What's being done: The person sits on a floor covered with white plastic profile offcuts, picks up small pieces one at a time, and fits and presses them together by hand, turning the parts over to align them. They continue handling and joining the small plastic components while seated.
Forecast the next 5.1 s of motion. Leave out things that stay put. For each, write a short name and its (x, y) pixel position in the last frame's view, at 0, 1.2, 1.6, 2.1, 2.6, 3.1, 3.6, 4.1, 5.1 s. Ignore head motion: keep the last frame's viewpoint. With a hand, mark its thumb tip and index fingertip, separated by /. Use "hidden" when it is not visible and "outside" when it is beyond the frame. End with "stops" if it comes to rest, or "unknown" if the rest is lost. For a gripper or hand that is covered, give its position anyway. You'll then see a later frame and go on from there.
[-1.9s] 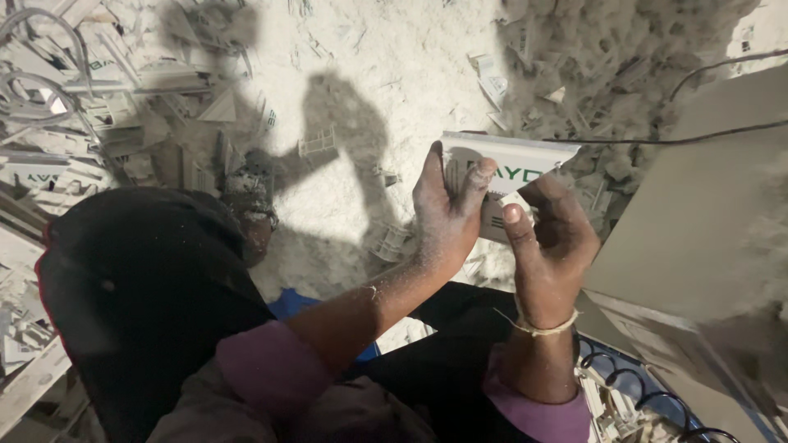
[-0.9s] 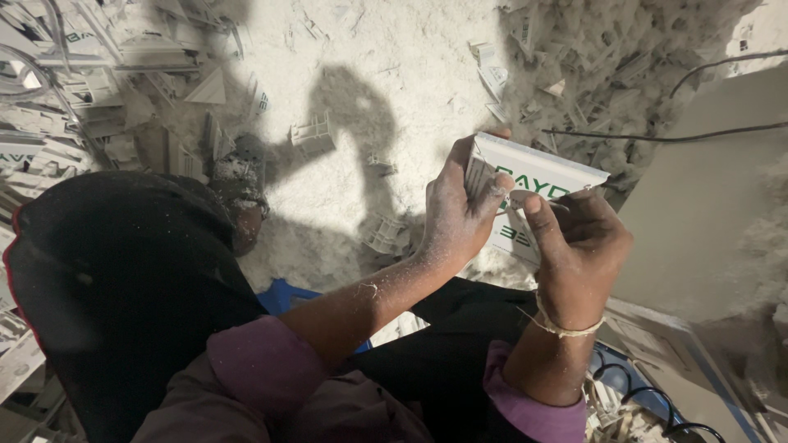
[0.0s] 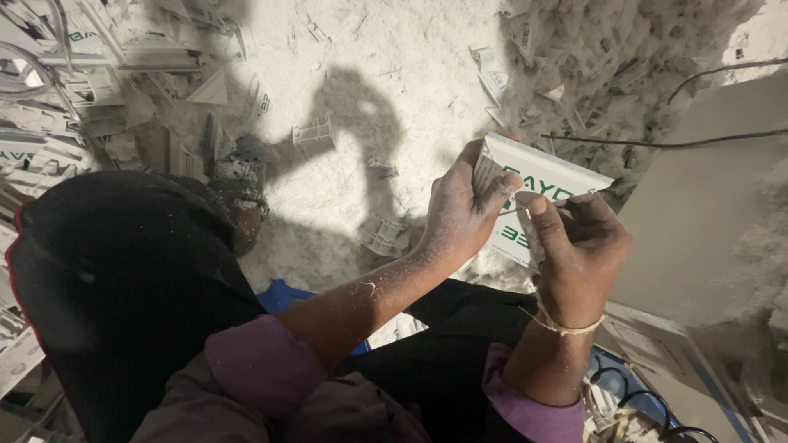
bunch of white mitred profile pieces with green lettering: (533, 197) (517, 178) (517, 178) (528, 187) (511, 197) (499, 193) (460, 167) (452, 166) (433, 169)
left hand: (522, 177)/(507, 140) (505, 159)/(489, 139) (510, 167)/(490, 137) (521, 181)/(496, 138) (513, 193)/(485, 145) (492, 183)/(472, 142) (443, 143)/(429, 125) (436, 144)/(421, 125) (407, 137)/(421, 119)
right hand: (539, 200)/(547, 199) (538, 215)/(554, 182) (508, 218)/(531, 189) (499, 216)/(518, 196) (489, 224)/(504, 196) (482, 216)/(500, 188) (462, 197)/(482, 174) (452, 203)/(472, 175) (586, 162)/(563, 156)

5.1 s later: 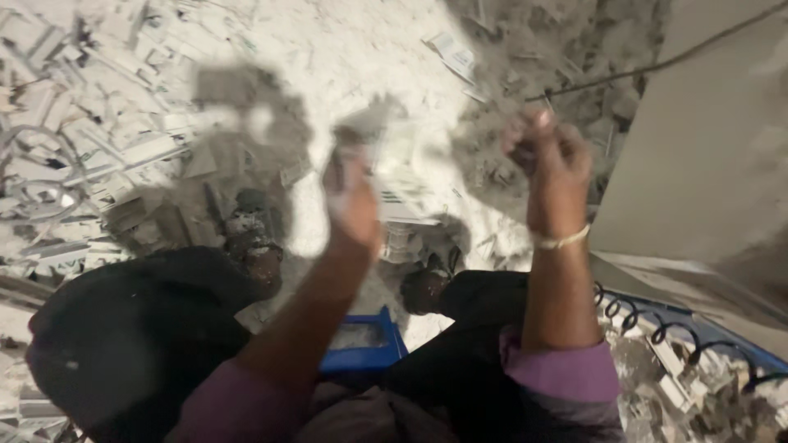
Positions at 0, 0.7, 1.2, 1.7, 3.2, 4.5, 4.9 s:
bunch of white mitred profile pieces with green lettering: (388, 175) (280, 123) (294, 158) (313, 131) (314, 146) (344, 118) (360, 120)
white triangular profile offcut with printed film: (457, 59) (457, 59) (460, 62) (481, 93) (421, 212) (512, 92) (490, 176)
left hand: (348, 154)/(364, 132) (278, 101)/(323, 107) (243, 96)/(298, 129) (280, 83)/(310, 110) (303, 115)/(301, 116) (327, 78)/(329, 82) (349, 77)/(338, 79)
right hand: (541, 119)/(525, 120) (513, 89)/(515, 98) (461, 67)/(466, 32) (470, 104)/(491, 71) (411, 227)/(421, 204) (535, 84)/(498, 79) (493, 176)/(509, 158)

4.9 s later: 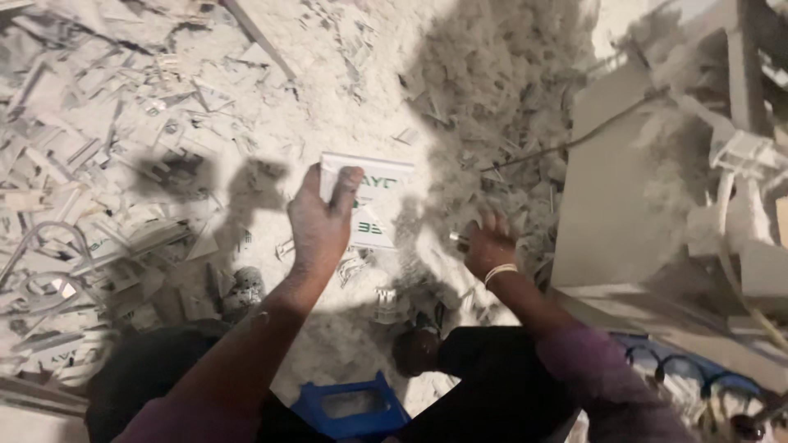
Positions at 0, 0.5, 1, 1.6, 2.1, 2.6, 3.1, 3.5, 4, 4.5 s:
bunch of white mitred profile pieces with green lettering: (363, 201) (373, 202) (392, 222) (397, 233) (387, 244) (399, 249) (400, 247) (395, 246) (392, 250) (398, 243)
white triangular profile offcut with printed film: (463, 237) (427, 235) (418, 237) (425, 245) (413, 246) (423, 252) (425, 249) (419, 248) stops
left hand: (356, 170)/(342, 171) (374, 177)/(351, 172) (397, 200)/(369, 191) (404, 214)/(381, 204) (381, 216)/(363, 216) (384, 258)/(394, 232) (373, 232)/(370, 221) (371, 225)/(374, 220) (384, 241)/(383, 229) (378, 217)/(377, 207)
right hand: (465, 237)/(476, 222) (427, 234)/(416, 229) (413, 238)/(405, 231) (409, 242)/(415, 222) (401, 238)/(403, 223) (431, 230)/(413, 226) (426, 233)/(424, 223) (413, 237)/(409, 221) (399, 247)/(406, 226) (401, 241)/(405, 221)

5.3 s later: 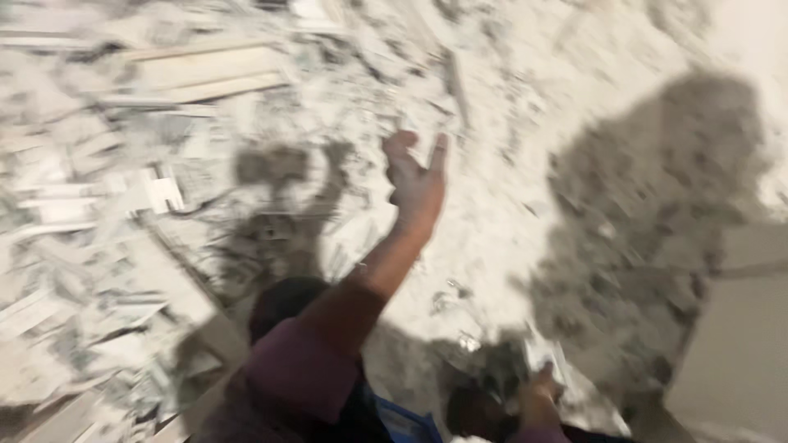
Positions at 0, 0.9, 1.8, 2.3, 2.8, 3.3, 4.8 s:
bunch of white mitred profile pieces with green lettering: (544, 363) (456, 237) (489, 304) (496, 311) (508, 327) (546, 335) hidden
left hand: (444, 141)/(412, 134) (407, 189)/(475, 182) (444, 263)/(496, 246) (467, 274)/(508, 261) (522, 340)/(529, 284) (545, 367)/(559, 313) (474, 313)/(475, 271)
right hand: (536, 316)/(542, 323) (456, 269)/(447, 253) (573, 352)/(585, 281) (611, 302)/(562, 280) (557, 333)/(507, 305) (549, 329)/(527, 309) unknown

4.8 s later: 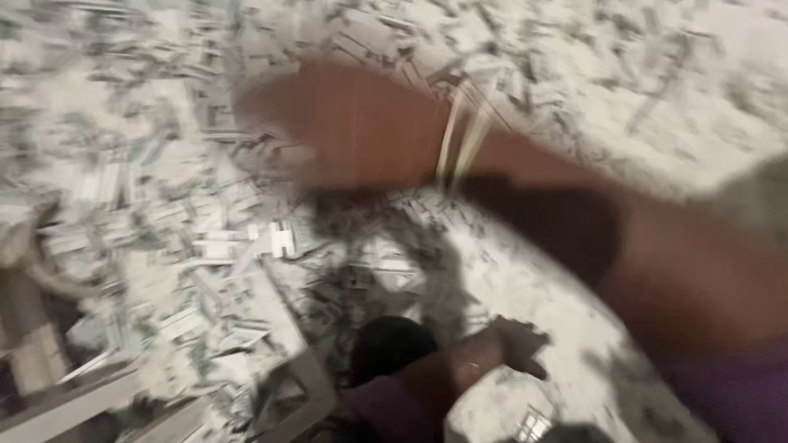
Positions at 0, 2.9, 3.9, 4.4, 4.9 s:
white hollow chambered profile offcut: (532, 427) (532, 427) (532, 427) (661, 418) (532, 312)

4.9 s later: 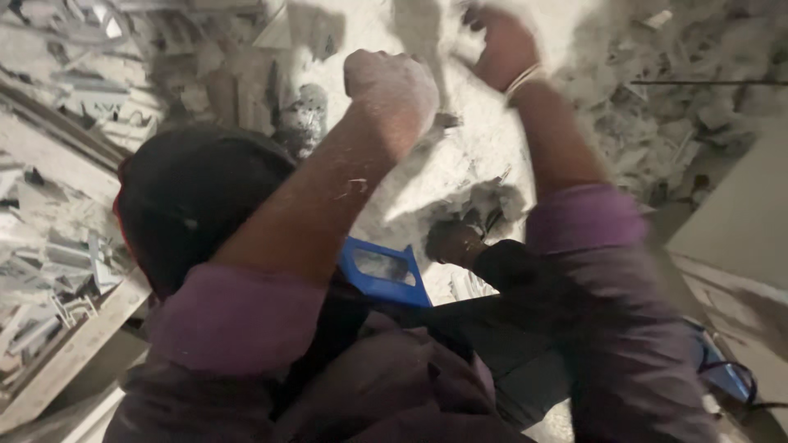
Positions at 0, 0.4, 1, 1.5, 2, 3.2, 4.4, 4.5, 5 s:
white hollow chambered profile offcut: (469, 43) (512, 71) (626, 145) (698, 172) (619, 118) outside (649, 123) (647, 126) (744, 102)
small white angled profile offcut: (443, 124) (477, 127) (537, 132) (474, 135) (524, 106) (478, 65) (491, 89) (488, 86) (520, 89)
left hand: (411, 117)/(401, 90) (415, 118)/(408, 69) (520, 180)/(543, 102) (479, 137)/(493, 36) (520, 109)/(536, 36) (470, 81)/(448, 74) (467, 105)/(464, 74) (465, 108)/(462, 75) (489, 92)/(505, 74)
right hand: (438, 81)/(444, 34) (412, 131)/(431, 112) (521, 159)/(555, 119) (590, 136)/(589, 118) (543, 120)/(527, 101) (614, 99)/(669, 78) (535, 134)/(554, 102) (533, 137)/(550, 97) (570, 111)/(602, 79)

